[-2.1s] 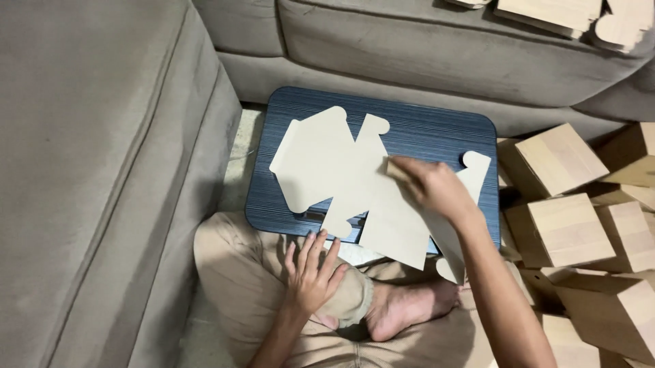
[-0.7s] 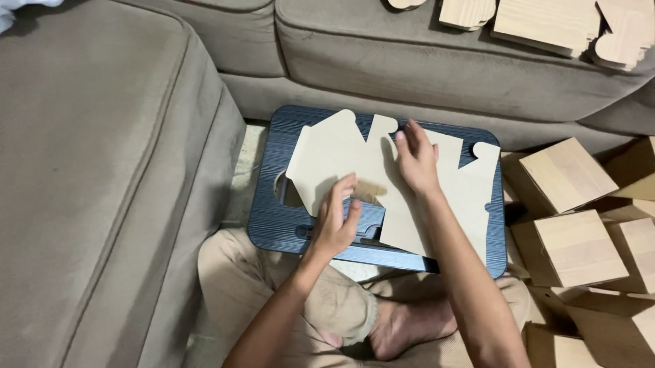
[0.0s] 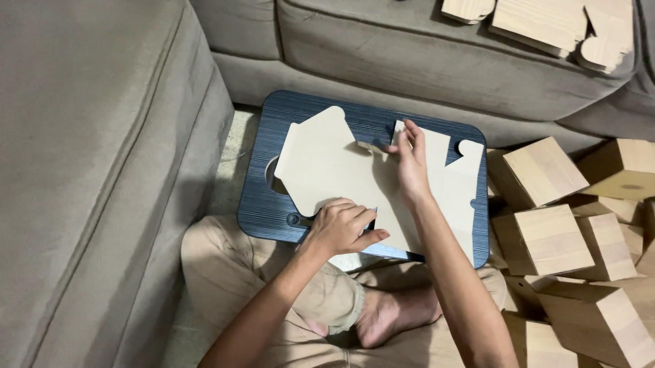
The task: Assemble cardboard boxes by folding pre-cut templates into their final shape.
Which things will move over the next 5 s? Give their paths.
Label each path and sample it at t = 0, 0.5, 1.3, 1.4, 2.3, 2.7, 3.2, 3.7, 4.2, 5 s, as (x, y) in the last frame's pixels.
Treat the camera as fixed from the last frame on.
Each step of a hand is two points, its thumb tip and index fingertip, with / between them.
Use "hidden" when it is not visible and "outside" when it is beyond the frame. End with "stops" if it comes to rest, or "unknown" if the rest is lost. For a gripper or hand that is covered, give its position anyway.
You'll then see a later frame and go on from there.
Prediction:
wood-grain cardboard box template: (384, 186) (379, 186) (407, 205) (406, 206) (409, 208) (411, 207) (435, 213) (437, 212) (436, 212) (432, 210)
left hand: (389, 234)/(369, 222) (391, 232)/(365, 224) (346, 269)/(340, 268) (347, 272)/(342, 265) (366, 217)/(359, 213) (386, 244)/(372, 202) (365, 244)/(357, 219) (360, 237)/(356, 231) (360, 239)/(344, 200) (352, 238)/(347, 206)
right hand: (407, 134)/(409, 124) (358, 168)/(359, 143) (401, 161)/(413, 133) (399, 160)/(416, 128) (402, 161)/(402, 157) (400, 161)/(402, 152) (421, 169)/(428, 157) (397, 147)/(387, 158) (360, 189)/(356, 163) (339, 177)/(332, 155)

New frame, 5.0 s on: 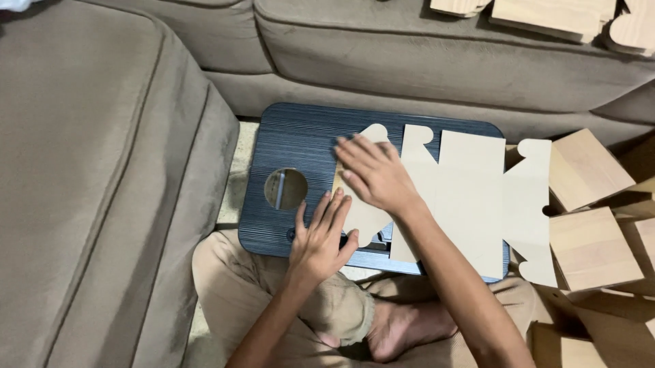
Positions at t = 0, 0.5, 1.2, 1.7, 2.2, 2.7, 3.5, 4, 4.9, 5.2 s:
wood-grain cardboard box template: (440, 199) (443, 196) (372, 194) (365, 175) (362, 179) (355, 183) (362, 233) (353, 248) (375, 258) (382, 261)
left hand: (356, 231)/(350, 199) (360, 227)/(345, 192) (316, 253)/(310, 226) (377, 205)/(384, 203) (389, 214)/(400, 214) (393, 218)/(405, 216) (401, 261)/(406, 278) (379, 290)/(384, 284) (374, 278)/(334, 255) (361, 296)/(361, 251)
right hand: (341, 170)/(333, 149) (338, 180)/(334, 159) (469, 281)/(464, 253) (452, 257)/(443, 250) (430, 226)/(429, 220) (417, 224)/(415, 210) (407, 312)/(402, 280) (460, 293)/(457, 302) (440, 304)/(434, 320) (437, 300)/(430, 327)

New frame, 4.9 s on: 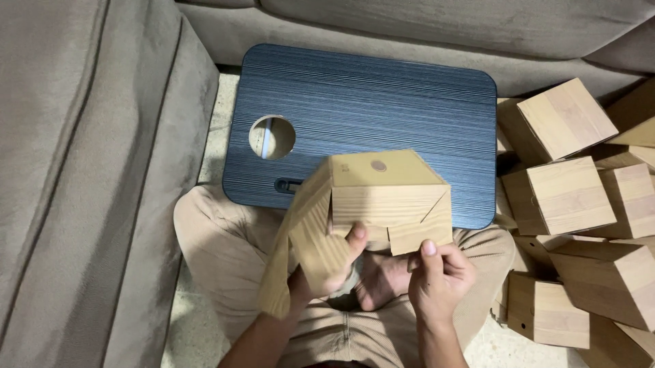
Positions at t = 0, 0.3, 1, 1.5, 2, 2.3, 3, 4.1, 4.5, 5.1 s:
wood-grain cardboard box template: (363, 204) (371, 205) (364, 137) (417, 162) (412, 170) (411, 171) (406, 175) (393, 213) (396, 219) (383, 202)
left hand: (362, 225)/(322, 200) (350, 237)/(350, 195) (357, 193)/(349, 206) (370, 224)/(365, 206) (368, 209)/(372, 206) (360, 209)/(378, 209) (383, 217)/(386, 199) (373, 261)/(380, 226) (376, 268)/(379, 232) (385, 275)/(381, 264)
right hand: (427, 244)/(421, 260) (425, 240)/(417, 266) (409, 241)/(421, 232) (449, 234)/(480, 216) (412, 214)/(417, 206) (423, 204)/(434, 199) (385, 234)/(390, 212) (439, 266)/(432, 271) (431, 276)/(427, 287) (444, 254)/(457, 237)

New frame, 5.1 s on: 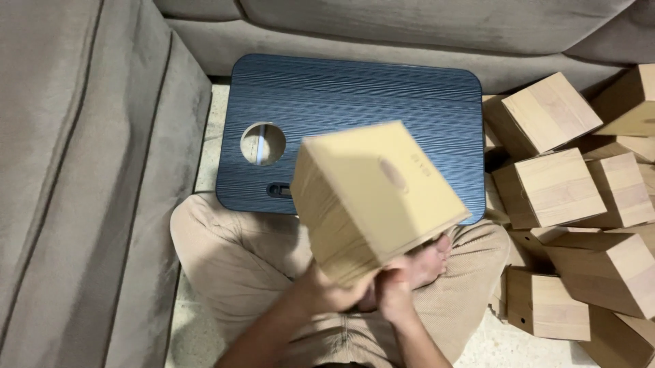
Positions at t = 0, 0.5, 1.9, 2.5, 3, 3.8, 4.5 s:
wood-grain cardboard box template: (374, 199) (358, 140) (363, 155) (365, 152) (365, 152) (361, 148) (379, 158)
left hand: (374, 267)/(369, 257) (313, 183)/(327, 175) (319, 157)/(328, 122) (320, 165)/(324, 130) (319, 168)/(326, 132) (330, 188)/(340, 169) (353, 204)/(355, 162)
right hand: (438, 249)/(450, 232) (334, 298)/(337, 311) (416, 160)/(414, 124) (410, 165)/(410, 131) (413, 164)/(411, 132) (397, 186)/(394, 165) (405, 193)/(407, 169)

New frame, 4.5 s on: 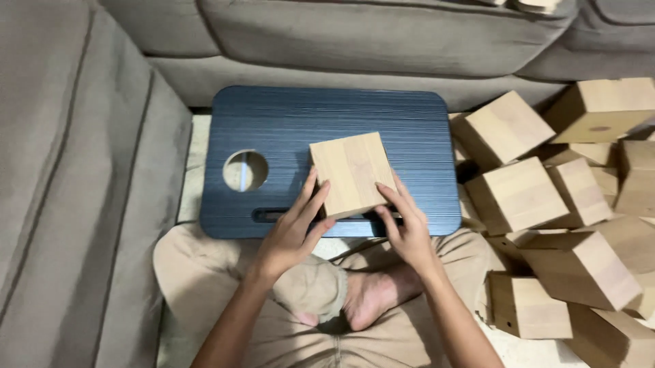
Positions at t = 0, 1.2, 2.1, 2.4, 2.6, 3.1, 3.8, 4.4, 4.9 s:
wood-grain cardboard box template: (353, 176) (614, 171) (607, 173) stops
wood-grain cardboard box template: outside outside (429, 85) (414, 139) (351, 168) (331, 178) (318, 168) (316, 160) (310, 150)
left hand: (331, 221)/(331, 181) (344, 226)/(331, 202) (344, 227)/(331, 200) (329, 233)/(267, 198) (299, 222)/(295, 217) (312, 213)/(285, 187) (344, 259)/(365, 192) (365, 186)/(368, 166) (366, 176)/(368, 151)
right hand: (380, 207)/(379, 184) (606, 176)/(651, 167) unknown

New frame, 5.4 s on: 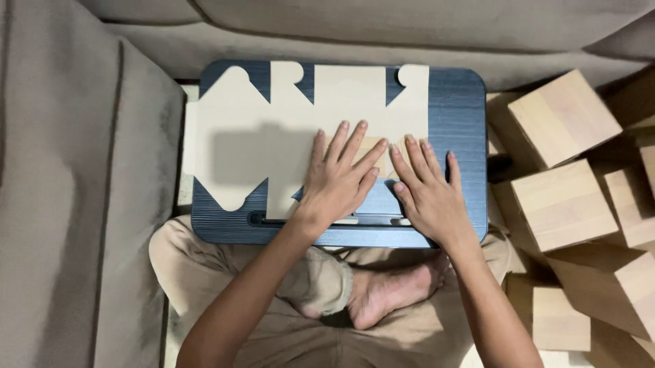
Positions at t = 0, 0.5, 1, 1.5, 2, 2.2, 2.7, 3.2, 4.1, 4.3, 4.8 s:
wood-grain cardboard box template: (310, 138) (317, 147) (300, 155) (305, 155) (308, 156) (308, 155) (304, 156) (300, 158) (314, 174) (338, 185) (362, 164)
left hand: (376, 168)/(386, 141) (391, 233)/(386, 213) (358, 186)/(376, 106) (366, 146)/(359, 72) (374, 124)/(359, 78) (395, 102)/(369, 79) (371, 146)/(377, 115) (369, 138)/(371, 103) (281, 239)/(271, 224) (301, 234)/(288, 217) (341, 191)/(336, 170)
right hand: (393, 184)/(390, 149) (477, 109)/(468, 100) (413, 136)/(402, 135) (395, 164)/(391, 133) (386, 172)/(394, 132) (386, 170)/(394, 131) (370, 166)/(384, 128) (367, 163)/(383, 121) (360, 177)/(364, 140) (385, 191)/(397, 153) (366, 110)/(388, 94)

